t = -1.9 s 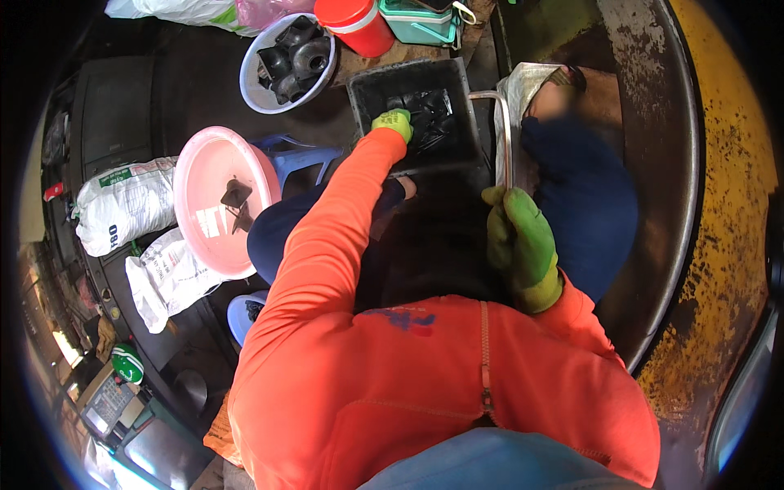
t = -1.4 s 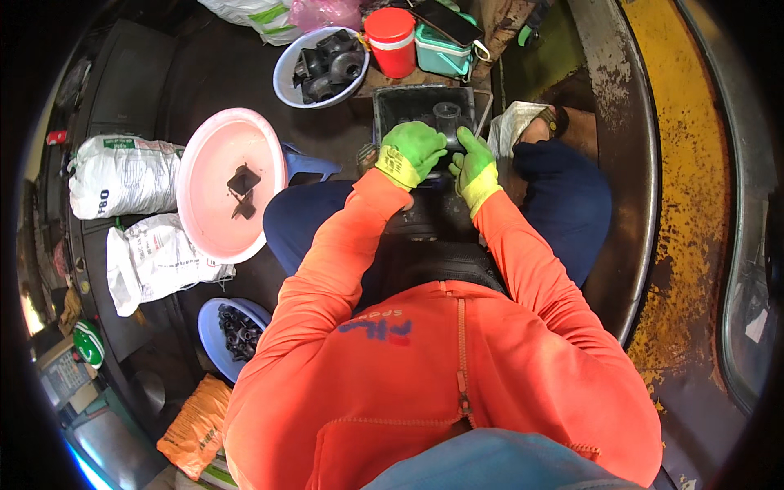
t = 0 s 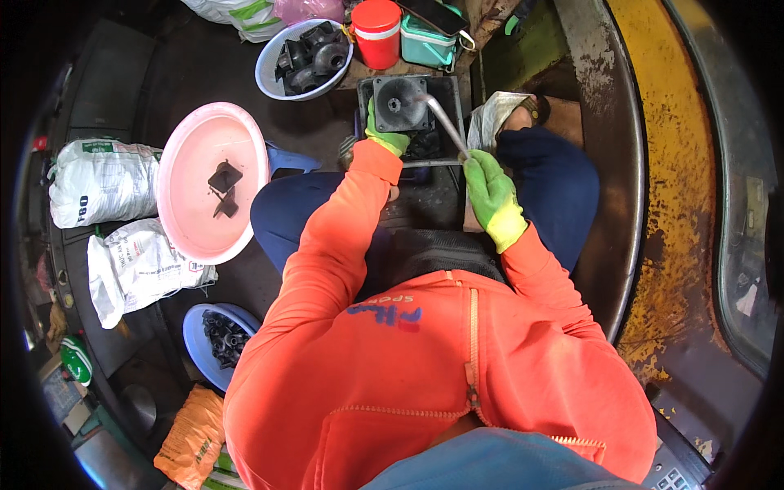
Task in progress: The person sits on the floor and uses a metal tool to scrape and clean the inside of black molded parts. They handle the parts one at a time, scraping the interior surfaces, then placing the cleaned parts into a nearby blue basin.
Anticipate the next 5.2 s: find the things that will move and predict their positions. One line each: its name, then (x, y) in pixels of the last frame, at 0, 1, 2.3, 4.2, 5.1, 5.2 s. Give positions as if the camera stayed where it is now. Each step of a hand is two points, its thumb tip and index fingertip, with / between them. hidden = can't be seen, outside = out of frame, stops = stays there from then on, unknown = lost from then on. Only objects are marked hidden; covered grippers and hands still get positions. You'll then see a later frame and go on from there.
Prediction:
L-shaped metal scraping tool: (447, 126) (436, 142) (431, 145) (484, 149) (460, 132) (468, 128)
black molded horn-shaped part: (401, 104) (425, 122) (415, 125) (406, 126) (414, 132) (414, 131)
left hand: (407, 98)/(409, 88) (433, 109)/(431, 98) (421, 115)/(419, 94) (428, 119)/(424, 107) (430, 128)/(430, 111) (425, 129)/(426, 108)
right hand: (471, 167)/(468, 155) (459, 181)/(459, 161) (457, 184)/(452, 176) (496, 206)/(492, 178) (482, 181)/(474, 173) (496, 177)/(485, 165)

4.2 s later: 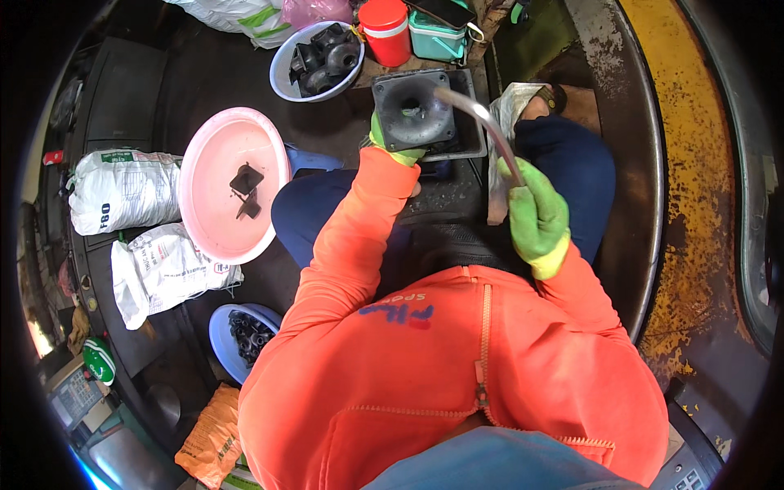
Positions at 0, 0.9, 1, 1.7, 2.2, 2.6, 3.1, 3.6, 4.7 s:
L-shaped metal scraping tool: (495, 130) (472, 117) (480, 113) (530, 89) (539, 88) (522, 95) (457, 108) (420, 139) (411, 144)
black molded horn-shaped part: (413, 110) (423, 118) (424, 118) (305, 61) hidden hidden hidden hidden hidden
black molded horn-shaped part: hidden hidden hidden hidden hidden (415, 110) (411, 120) (397, 131) (396, 141)
left hand: (440, 106)/(436, 95) (443, 116)/(442, 99) (439, 117)/(438, 96) (306, 61)/(294, 62) (334, 69)/(323, 63) (412, 126)/(411, 125) (396, 120)/(399, 121) (402, 144)/(386, 116) (408, 150)/(394, 137)
right hand: (510, 188)/(505, 159) (497, 165)/(489, 158) (511, 160)/(499, 149) (539, 130)/(514, 131) (545, 129)/(519, 127) (530, 135)/(508, 134) (472, 139)/(461, 141) (439, 156)/(442, 156) (433, 161)/(438, 161)

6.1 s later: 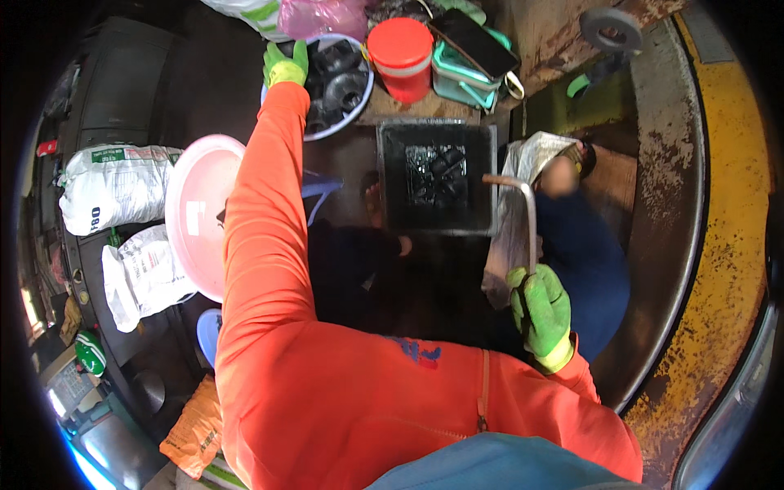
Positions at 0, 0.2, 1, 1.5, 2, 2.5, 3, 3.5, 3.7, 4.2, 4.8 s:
L-shaped metal scraping tool: (532, 220) (557, 216) (559, 207) (485, 208) (423, 207) (418, 222) (397, 205) (418, 221) (411, 205) (454, 173) (504, 139)
black molded horn-shaped part: hidden (450, 162) (446, 169) (416, 194) (391, 221) (388, 220) (391, 220) (393, 224) (395, 221) (389, 225) (362, 220)
black square plastic bin: (437, 176) (437, 176) (437, 176) (437, 176) (437, 176) (437, 176) (437, 176) (437, 176) (437, 176) (439, 170) (418, 185)
left hand: (305, 43)/(270, 43) (360, 63)/(345, 47) (451, 173)/(443, 169) (397, 175)/(401, 176) (403, 206)/(380, 173) (410, 211)/(392, 180) (413, 210)/(398, 180) (408, 210)/(393, 180) (406, 204)/(392, 179) (390, 181)/(391, 177) (349, 161)/(368, 148)
right hand: (530, 277)/(510, 279) (545, 275)/(523, 277) (552, 265)/(529, 266) (497, 249)/(483, 255) (436, 232)/(441, 227) (433, 241)/(440, 236) (428, 246)/(429, 238) (436, 242)/(446, 239) (436, 242)/(436, 234) (493, 188)/(494, 189) (489, 184)/(476, 186)

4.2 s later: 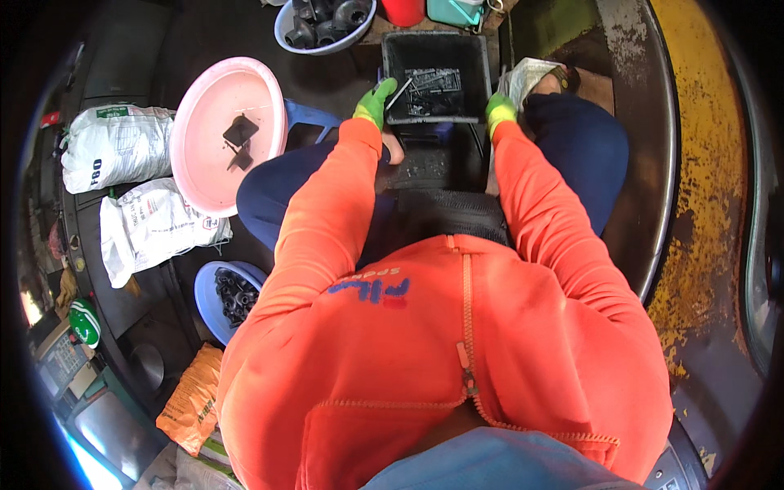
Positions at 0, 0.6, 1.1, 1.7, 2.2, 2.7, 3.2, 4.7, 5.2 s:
L-shaped metal scraping tool: (450, 58) (489, 33) (439, 85) (441, 84) (448, 81) (442, 87) (458, 68) (428, 89) (426, 92)
black molded horn-shaped part: (394, 94) (376, 56) (422, 61) (412, 56) (411, 57) (420, 69) (401, 65) stops
black square plastic bin: (436, 80) (419, 74) stops
left hand: (392, 81)/(393, 87) (358, 53)/(374, 48) (430, 52)/(427, 45) (438, 53)/(426, 40) (430, 61)/(427, 39) (392, 47)/(411, 35) (407, 49)/(418, 45) (416, 51)/(414, 54) (389, 51)/(400, 36)
right hand: (487, 100)/(488, 103) (481, 69)/(470, 75) (471, 118)/(469, 121) (473, 123)/(470, 124) (473, 119)/(466, 120) (475, 124)/(472, 111) (481, 117)/(476, 104) (458, 127)/(446, 137) (452, 124)/(437, 139)

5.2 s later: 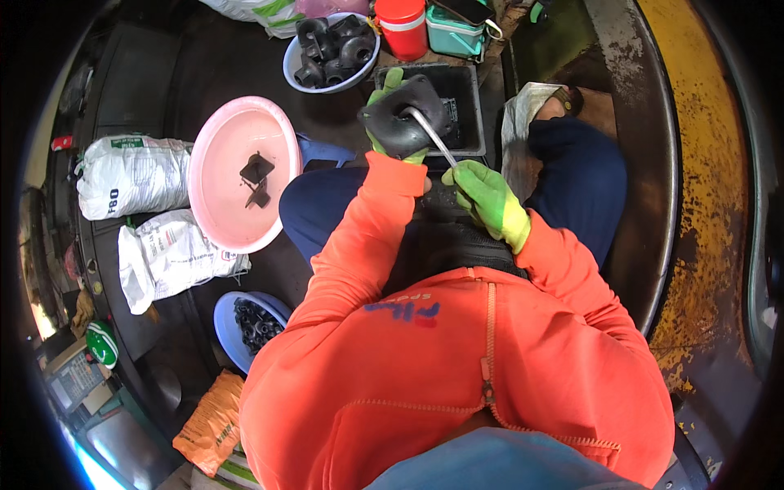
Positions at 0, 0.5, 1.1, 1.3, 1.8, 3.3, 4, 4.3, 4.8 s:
L-shaped metal scraping tool: (434, 137) (464, 107) (508, 74) (525, 77) (528, 83) (406, 137) (521, 119) (530, 97) (494, 55)
black molded horn-shaped part: (405, 116) (386, 98) (329, 52) stops
black molded horn-shaped part: hidden hidden hidden hidden (445, 127) (405, 140) (360, 76) (282, 63) (293, 69)
left hand: (396, 96)/(406, 80) (393, 90)/(386, 82) (334, 67)/(324, 50) (403, 79)/(399, 76) (433, 132)/(428, 125) (411, 151)/(399, 126) (356, 71)/(342, 71) (273, 50)/(272, 61) (288, 75)/(271, 81)
right hand: (460, 168)/(447, 182) (489, 157)/(471, 167) (522, 132)/(494, 141) (535, 132)/(507, 134) (536, 136)/(506, 141) (433, 160)/(437, 162) (531, 168)/(517, 162) (540, 150)/(524, 162) (532, 123)/(520, 140)

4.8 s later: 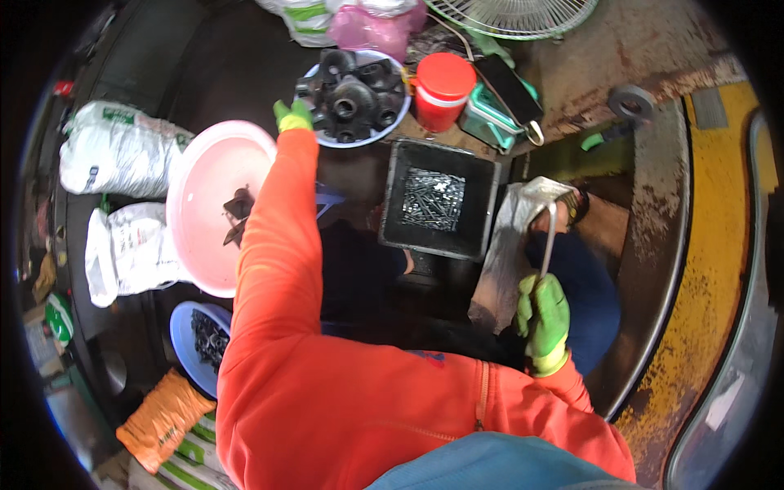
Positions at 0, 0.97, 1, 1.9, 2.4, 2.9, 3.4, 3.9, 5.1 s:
L-shaped metal scraping tool: (550, 239) (629, 159) (629, 161) (621, 133) (607, 132) (621, 138) (600, 114) (675, 295) hidden
black molded horn-shaped part: (350, 100) (324, 86) (323, 83) (447, 232) (444, 217) (441, 218) (442, 232) stops
pale blue basin of black molded parts: (355, 98) (327, 85) (325, 82) (437, 187) (436, 180) (436, 178) (437, 177) (439, 177) (440, 191)
left hand: (299, 102)/(279, 101) (310, 123)/(315, 120) (307, 121)/(312, 118) (387, 242)/(390, 230) (397, 218)/(399, 213) (397, 210)/(396, 206) (401, 213)/(395, 217) (391, 213)/(388, 204) (354, 189)/(355, 202)
right hand: (546, 278)/(529, 289) (602, 183)/(588, 183) (602, 183)/(588, 183) (592, 151)/(583, 146) (576, 149)/(565, 146) (589, 148)/(577, 147) (562, 127)/(560, 125) (641, 452)/(672, 441) unknown

